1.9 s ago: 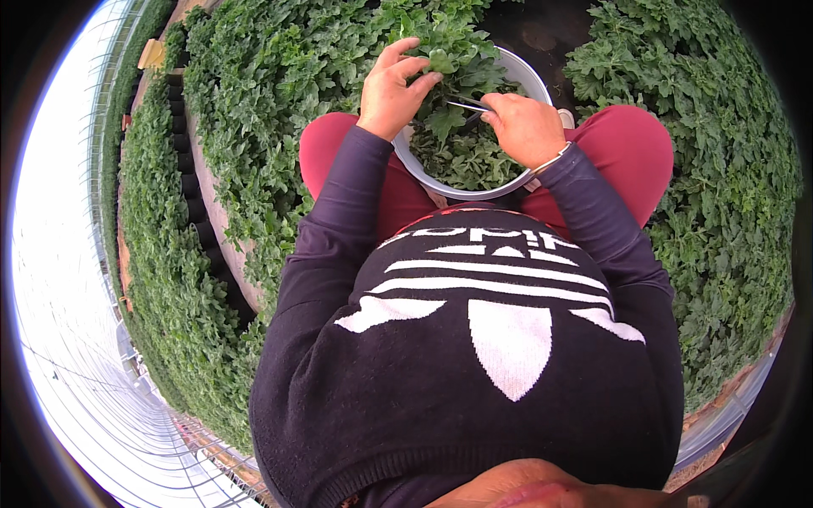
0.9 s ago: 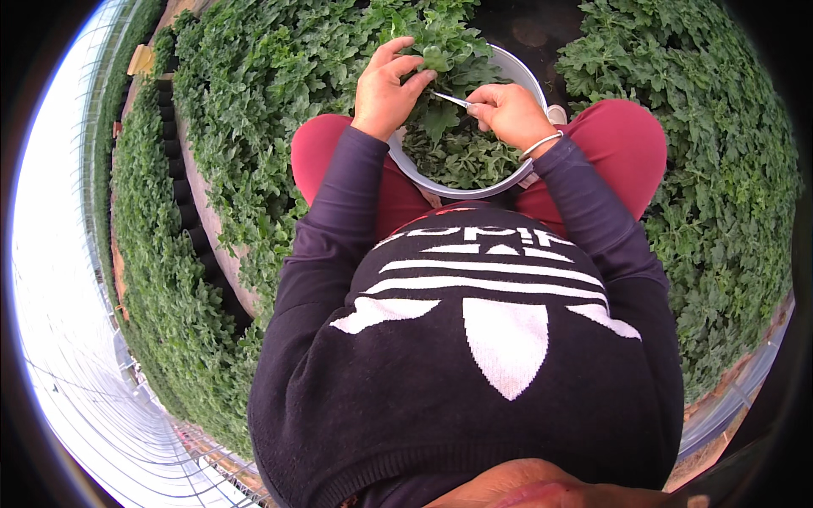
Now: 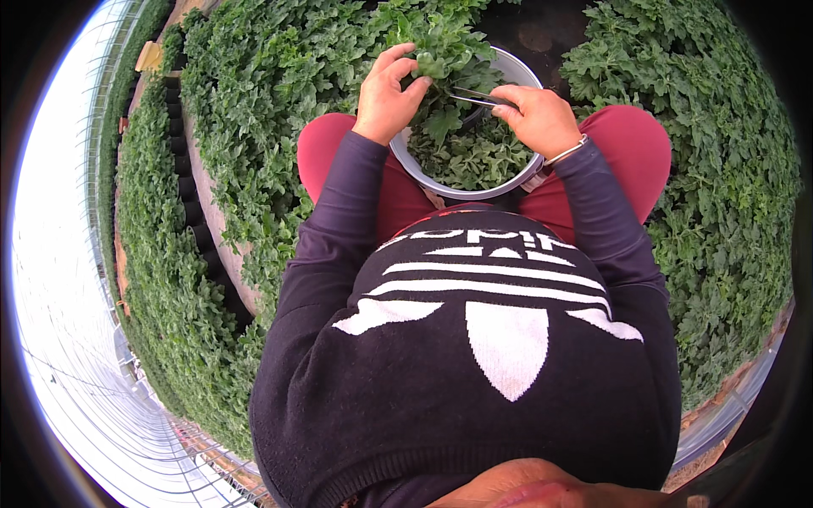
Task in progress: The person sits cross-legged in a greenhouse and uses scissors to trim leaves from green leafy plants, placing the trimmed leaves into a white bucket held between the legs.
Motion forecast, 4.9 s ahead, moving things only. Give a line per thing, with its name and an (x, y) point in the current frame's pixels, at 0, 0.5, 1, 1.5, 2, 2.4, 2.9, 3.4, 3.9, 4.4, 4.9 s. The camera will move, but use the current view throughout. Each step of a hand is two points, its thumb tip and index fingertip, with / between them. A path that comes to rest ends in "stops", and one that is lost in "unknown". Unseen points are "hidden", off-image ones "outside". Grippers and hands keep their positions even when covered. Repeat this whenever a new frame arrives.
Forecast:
metal tweezers: (483, 99) (501, 84) (505, 82) (472, 94) (478, 92) (487, 86) (473, 94) (464, 98) (458, 81) (461, 84) (464, 98)
left hand: (427, 80)/(421, 68) (430, 107)/(429, 90) (437, 90)/(435, 82) (444, 104)/(451, 67) (416, 103)/(424, 91) (410, 109)/(419, 95) (413, 111)/(417, 98) (410, 114)/(417, 102) (411, 110)/(415, 99) (426, 120)/(420, 86) (421, 127)/(422, 87)
right hand: (495, 109)/(492, 95) (511, 97)/(510, 84) (515, 95)/(516, 85) (485, 106)/(486, 98) (497, 105)/(504, 104) (509, 101)/(513, 96) (500, 106)/(495, 97) (498, 103)/(487, 98) (488, 79)/(486, 79) (489, 87)/(488, 86) (488, 99)/(487, 99)

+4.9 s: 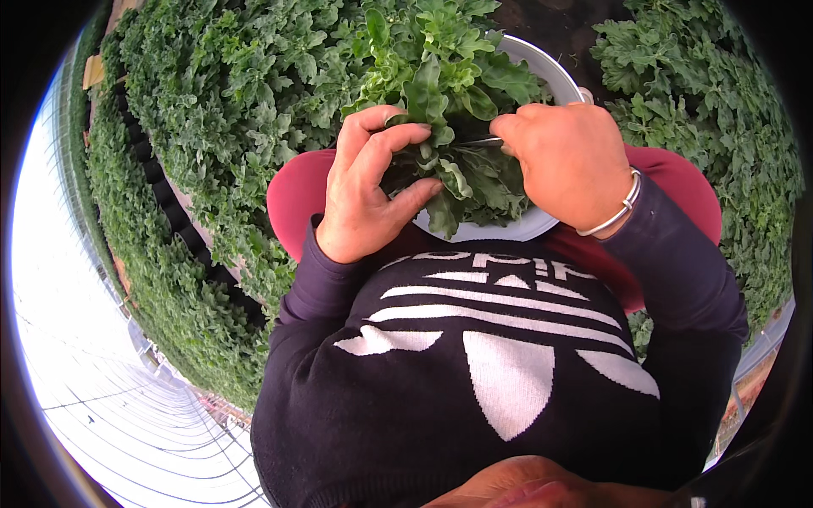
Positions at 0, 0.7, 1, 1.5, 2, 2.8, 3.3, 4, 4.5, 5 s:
metal tweezers: (485, 141) (488, 143) (498, 150) (488, 140) (483, 144) (499, 151) (563, 133) (542, 192) (488, 130) (495, 111)
leafy green plant: (440, 91) (440, 95) (443, 98) (438, 102) (440, 101) (443, 98) (444, 90) (446, 110) (428, 111) (436, 98)
small green sprig: hidden hidden hidden hidden hidden (477, 158) (491, 128) hidden hidden hidden
left hand: (424, 184)/(422, 133) (415, 185)/(408, 140) (411, 182)/(408, 145) (409, 182)/(402, 142) (411, 183)/(405, 143) (411, 177)/(407, 137) (414, 173)/(411, 132) (377, 142)/(379, 126) (381, 157)/(388, 155) (424, 152)/(418, 139)
right hand: (521, 147)/(519, 144) (527, 156)/(526, 152) (529, 161)/(526, 157) (534, 154)/(516, 136) (526, 158)/(514, 145) (524, 151)/(509, 143) (595, 141)/(583, 123) (581, 196)/(569, 179) (510, 153)/(503, 123) (516, 136)/(501, 111)

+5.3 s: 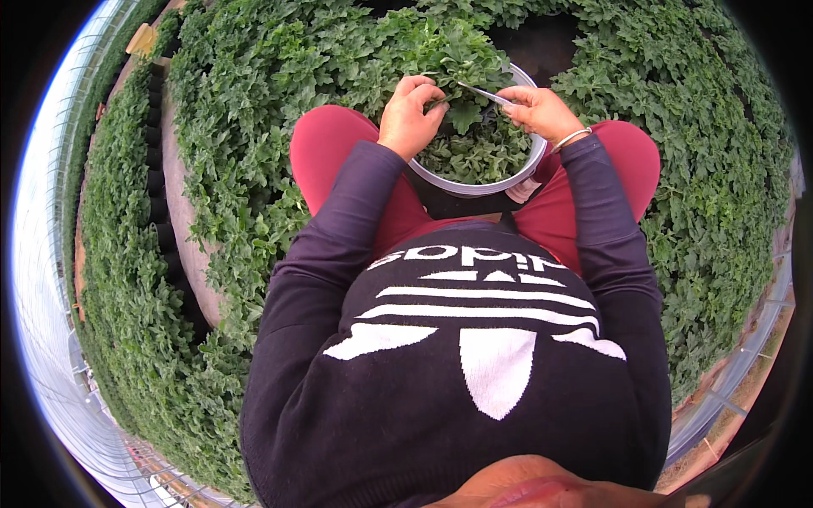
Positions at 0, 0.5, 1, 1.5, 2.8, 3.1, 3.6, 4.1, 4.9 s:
metal tweezers: (489, 95) (492, 113) (492, 107) (489, 106) (494, 115) (512, 127) (503, 100) (499, 86) (500, 88)
left hand: (445, 105)/(441, 99) (459, 111)/(457, 82) (455, 82)/(445, 72) (455, 82)/(445, 72) (449, 91)/(448, 78) (451, 106)/(461, 92) (452, 112)/(458, 106) (457, 88)/(453, 71) (463, 80)/(460, 63)
right hand: (501, 108)/(492, 99) (502, 125)/(498, 111) (503, 118)/(503, 109) (507, 118)/(500, 104) (508, 127)/(504, 115) (528, 141)/(525, 127) (515, 112)/(513, 96) (514, 102)/(512, 85) (521, 100)/(521, 88)

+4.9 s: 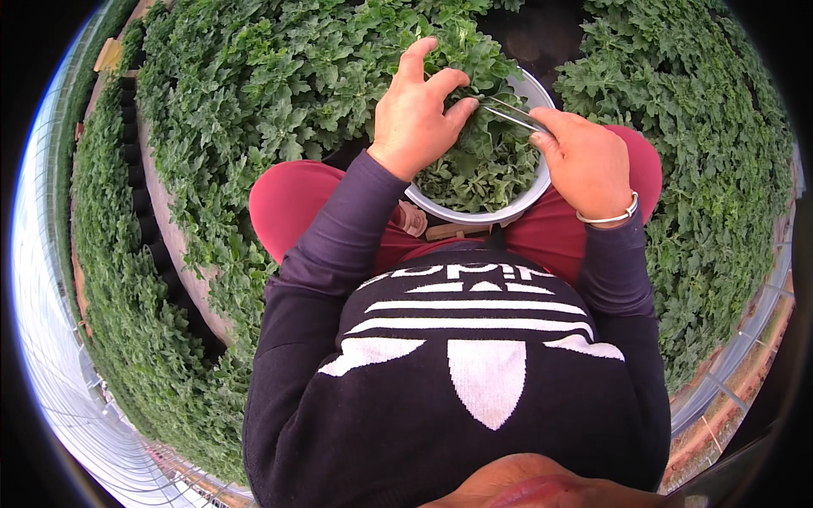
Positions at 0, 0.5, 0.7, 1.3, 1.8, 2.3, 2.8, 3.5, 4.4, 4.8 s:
metal tweezers: (513, 116) (503, 113) (502, 109) (509, 102) (502, 109) (503, 109) (504, 120) (550, 104) (500, 121) (499, 122)
left hand: (466, 101)/(462, 80) (448, 113)/(459, 87) (452, 125)/(462, 90) (450, 128)/(459, 94) (451, 132)/(461, 94) (451, 134)/(463, 97) (449, 135)/(460, 95) (464, 121)/(462, 87) (460, 114)/(450, 96) (456, 115)/(448, 97)
right hand: (538, 133)/(538, 116) (526, 131)/(525, 116) (526, 125)/(522, 107) (534, 116)/(528, 98) (524, 115)/(516, 102) (525, 112)/(517, 102) (515, 123)/(507, 130) (575, 122)/(563, 100) (517, 140)/(515, 125) (513, 141)/(510, 128)

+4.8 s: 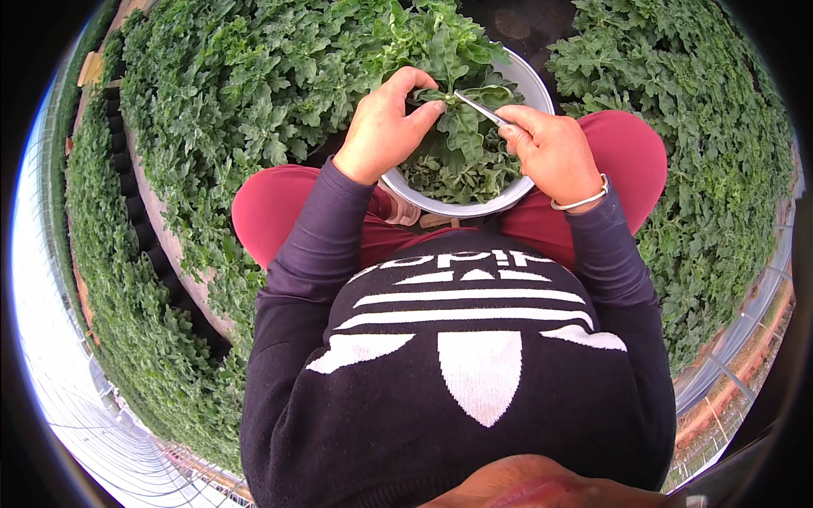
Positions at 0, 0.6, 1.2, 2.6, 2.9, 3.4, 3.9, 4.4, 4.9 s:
metal tweezers: (485, 110) (485, 113) (495, 142) (481, 157) (510, 110) (522, 122) (541, 73) (533, 56) (532, 52)
leafy green plant: (448, 70) (448, 72) (451, 72) (455, 72) (456, 71) (439, 74) (437, 70) (438, 78) (432, 70)
left hand: (438, 106)/(429, 87) (433, 107)/(427, 92) (439, 109)/(438, 86) (437, 104)/(441, 74) (438, 98)/(443, 71) (412, 81)/(416, 58) (363, 52)/(359, 41) (450, 213)/(460, 193) (469, 234)/(480, 216)
right hand: (500, 131)/(497, 117) (500, 131)/(495, 113) (517, 166)/(510, 140) (507, 169)/(499, 151) (532, 129)/(527, 109) (546, 137)/(533, 114) (539, 62)/(529, 61) (531, 55)/(522, 54) (531, 45)/(521, 46)

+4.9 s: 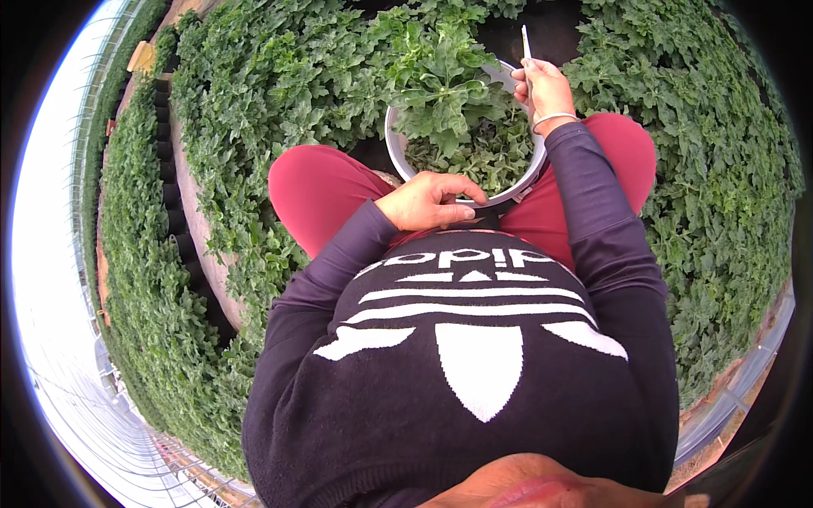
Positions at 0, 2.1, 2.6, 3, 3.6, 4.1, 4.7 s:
metal tweezers: (528, 66) (523, 67) (491, 98) (484, 102) (469, 103) (489, 119) (471, 103)
leafy green plant: (441, 79) (475, 74) (457, 78) stops
left hand: (467, 216)/(479, 202) (474, 104)/(484, 74) (442, 77)/(440, 64) (435, 84)/(435, 71) (435, 85)/(437, 71) (437, 79)/(436, 67) (438, 77)/(436, 66)
right hand: (526, 59)/(519, 62) (517, 80)/(508, 79) (506, 107)/(503, 101) (500, 111)/(502, 110) (486, 115)/(483, 112) (508, 126)/(499, 117) (486, 112)/(483, 103)

